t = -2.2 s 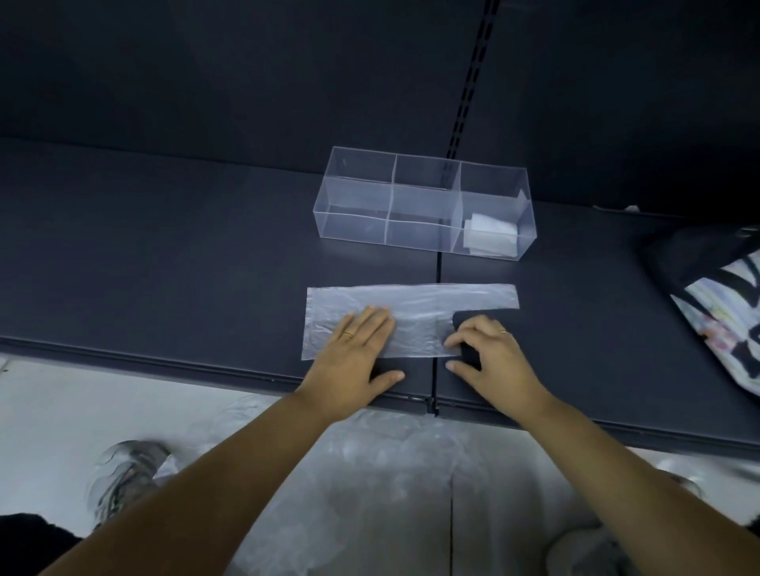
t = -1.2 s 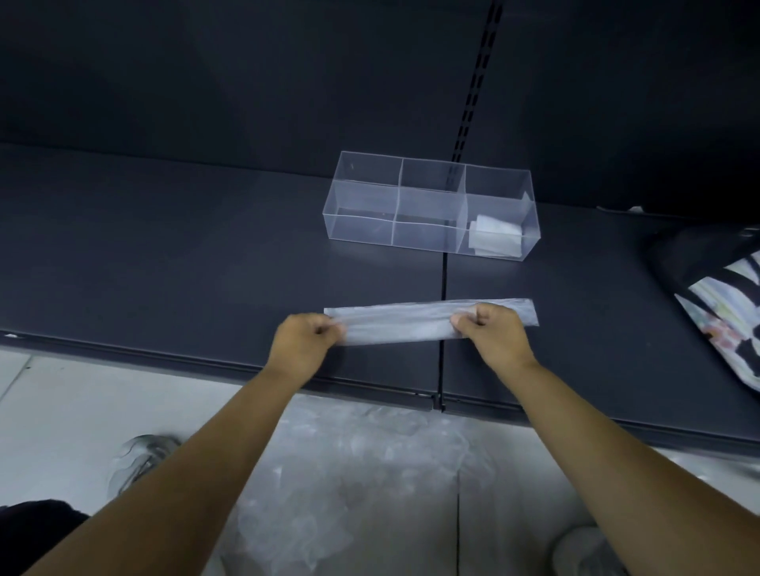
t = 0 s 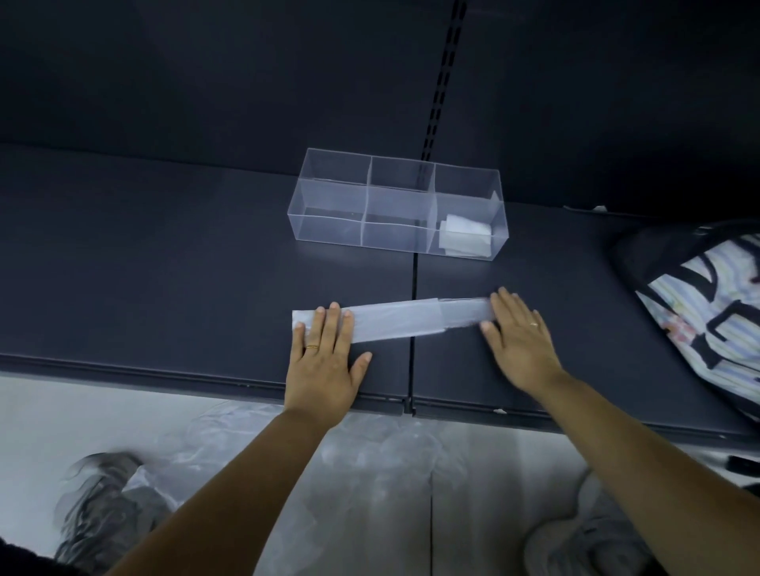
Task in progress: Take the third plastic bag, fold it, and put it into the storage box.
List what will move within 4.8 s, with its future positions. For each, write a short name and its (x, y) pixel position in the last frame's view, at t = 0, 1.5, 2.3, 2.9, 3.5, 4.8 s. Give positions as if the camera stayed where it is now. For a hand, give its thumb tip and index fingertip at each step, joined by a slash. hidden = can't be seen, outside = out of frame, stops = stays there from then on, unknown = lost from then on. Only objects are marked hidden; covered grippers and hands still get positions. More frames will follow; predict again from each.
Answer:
translucent plastic bag: (398, 318) (399, 344) (397, 344) (397, 334) (395, 333) (404, 357)
left hand: (365, 352)/(345, 307) (393, 319)/(411, 318) (427, 400)/(417, 350) (388, 325)/(393, 336) (395, 346)/(377, 304) (413, 353)/(406, 329)
right hand: (485, 322)/(494, 292) (432, 365)/(433, 362) (434, 356)/(439, 361) (418, 340)/(418, 340) (410, 330)/(408, 332) (411, 351)/(415, 323)

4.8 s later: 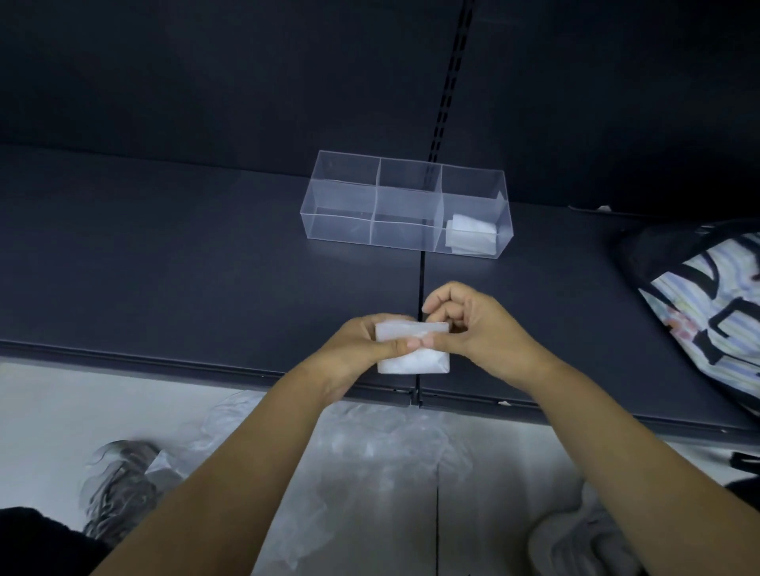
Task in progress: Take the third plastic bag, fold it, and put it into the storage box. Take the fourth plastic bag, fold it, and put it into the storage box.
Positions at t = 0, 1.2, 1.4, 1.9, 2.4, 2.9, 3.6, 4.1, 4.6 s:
translucent plastic bag: (412, 348) (473, 231) stops
translucent plastic bag: hidden hidden hidden (371, 453) (476, 342) (404, 271) (421, 369) (414, 353) (427, 344)
left hand: (420, 343)/(414, 322) (392, 332)/(368, 297) (390, 338)/(369, 298) (343, 396)/(335, 368) (387, 300)/(386, 310) (373, 259)/(383, 273) (428, 327)/(433, 307) (391, 273)/(389, 288) (343, 262)/(347, 279)
right hand: (418, 342)/(422, 315) (470, 245)/(478, 248) (372, 455)/(376, 429) (373, 415)/(399, 432) (524, 259)/(516, 217) (406, 326)/(411, 280) (449, 300)/(415, 317) (437, 340)/(432, 286) (524, 263)/(510, 275)

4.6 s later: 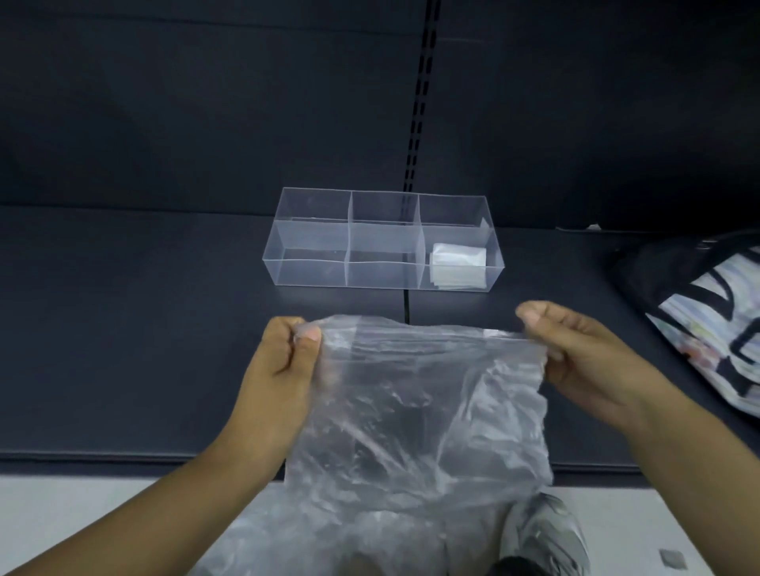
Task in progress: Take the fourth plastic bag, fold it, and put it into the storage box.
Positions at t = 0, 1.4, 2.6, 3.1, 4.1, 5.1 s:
translucent plastic bag: (418, 418) (376, 439) (376, 436) (386, 423) (391, 415) (373, 374)
left hand: (308, 322)/(315, 341) (305, 327)/(308, 332) (297, 345)/(301, 350) (300, 339)/(303, 345) (306, 332)/(306, 338) (279, 424)/(280, 434)
right hand: (526, 308)/(510, 321) (523, 325)/(513, 331) (493, 371)/(494, 343) (513, 335)/(510, 327) (519, 291)/(519, 301) (538, 417)/(542, 436)

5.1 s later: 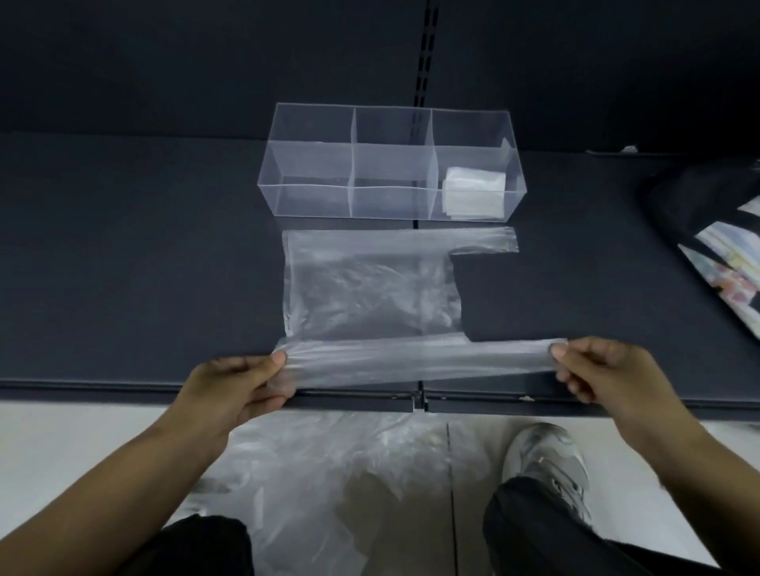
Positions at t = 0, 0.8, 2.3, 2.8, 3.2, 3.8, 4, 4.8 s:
translucent plastic bag: (380, 306) (385, 317) (388, 304) (375, 298) (355, 297) (379, 300) (383, 300) (403, 302)
left hand: (285, 356)/(286, 366) (334, 368)/(305, 311) (293, 291)/(298, 294) (270, 266)/(269, 260) (341, 322)/(326, 269) (322, 342)/(298, 270) (374, 369)/(368, 298) (314, 317)/(325, 318)
right hand: (553, 350)/(555, 368) (437, 346)/(455, 297) (522, 273)/(522, 277) (502, 254)/(510, 262) (349, 293)/(344, 253) (446, 319)/(453, 269) (445, 345)/(447, 333) (442, 304)/(441, 309)

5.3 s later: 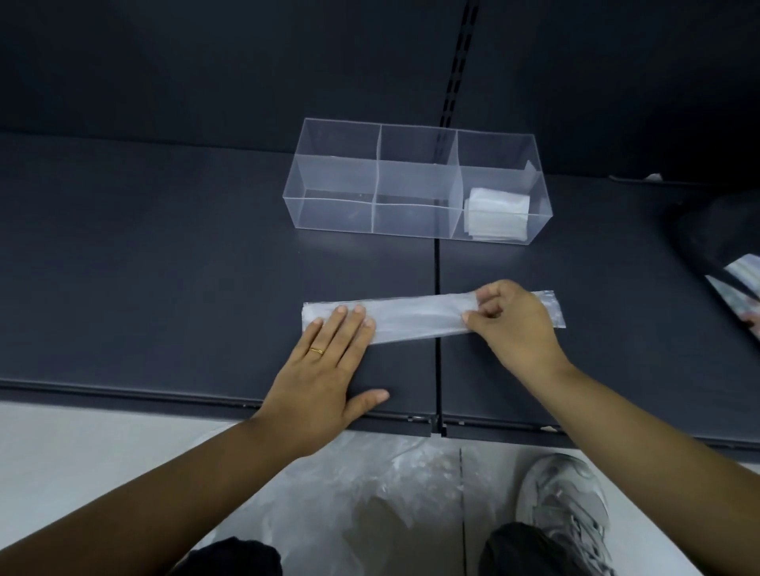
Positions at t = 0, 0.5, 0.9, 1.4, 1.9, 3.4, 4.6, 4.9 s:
translucent plastic bag: (422, 317) (426, 317) (421, 317) (438, 336) (445, 353) (410, 358) (389, 342) (389, 342)
left hand: (384, 383)/(366, 316) (384, 387)/(372, 330) (385, 385)/(372, 330) (401, 387)/(389, 338) (504, 369)/(531, 353) (422, 400)/(428, 371) (382, 354)/(368, 301) (395, 363)/(363, 300)
right hand: (465, 314)/(470, 300) (435, 363)/(451, 294) (534, 303)/(533, 294) (551, 375)/(561, 376) (555, 315)/(524, 346) (463, 373)/(435, 362) (406, 335)/(403, 337) (395, 335)/(403, 328)

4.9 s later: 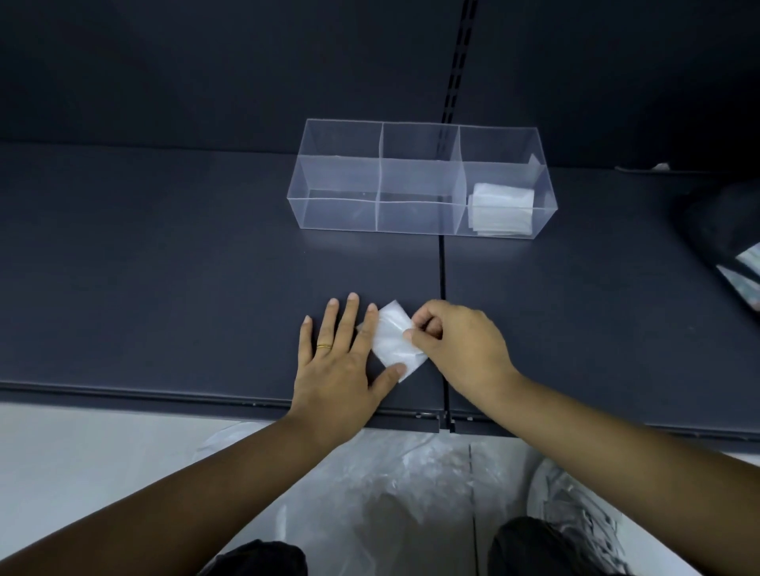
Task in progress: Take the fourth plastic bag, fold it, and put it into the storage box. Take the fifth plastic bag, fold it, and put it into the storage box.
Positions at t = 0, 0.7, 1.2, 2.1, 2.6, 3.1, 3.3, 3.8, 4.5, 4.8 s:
translucent plastic bag: (395, 340) (395, 339) (419, 335) (488, 199) (497, 207) stops
translucent plastic bag: hidden hidden hidden hidden (423, 475) (428, 512) (455, 448) (441, 386) (480, 388) (503, 387)
left hand: (402, 360)/(369, 298) (412, 370)/(351, 306) (422, 346)/(415, 334) (383, 384)/(382, 353) (357, 410)/(349, 353) (384, 406)/(387, 368) (445, 439)/(473, 400) (409, 361)/(408, 363) (418, 349)/(356, 234) (416, 323)/(413, 318)
right hand: (401, 332)/(409, 325) (407, 351)/(424, 350) (439, 337)/(440, 317) (496, 188)/(504, 204) (436, 487)/(438, 475) (439, 491)/(464, 496) (478, 319)/(483, 348) (449, 356)/(469, 316) (529, 305)/(517, 329) (557, 281)/(517, 300)

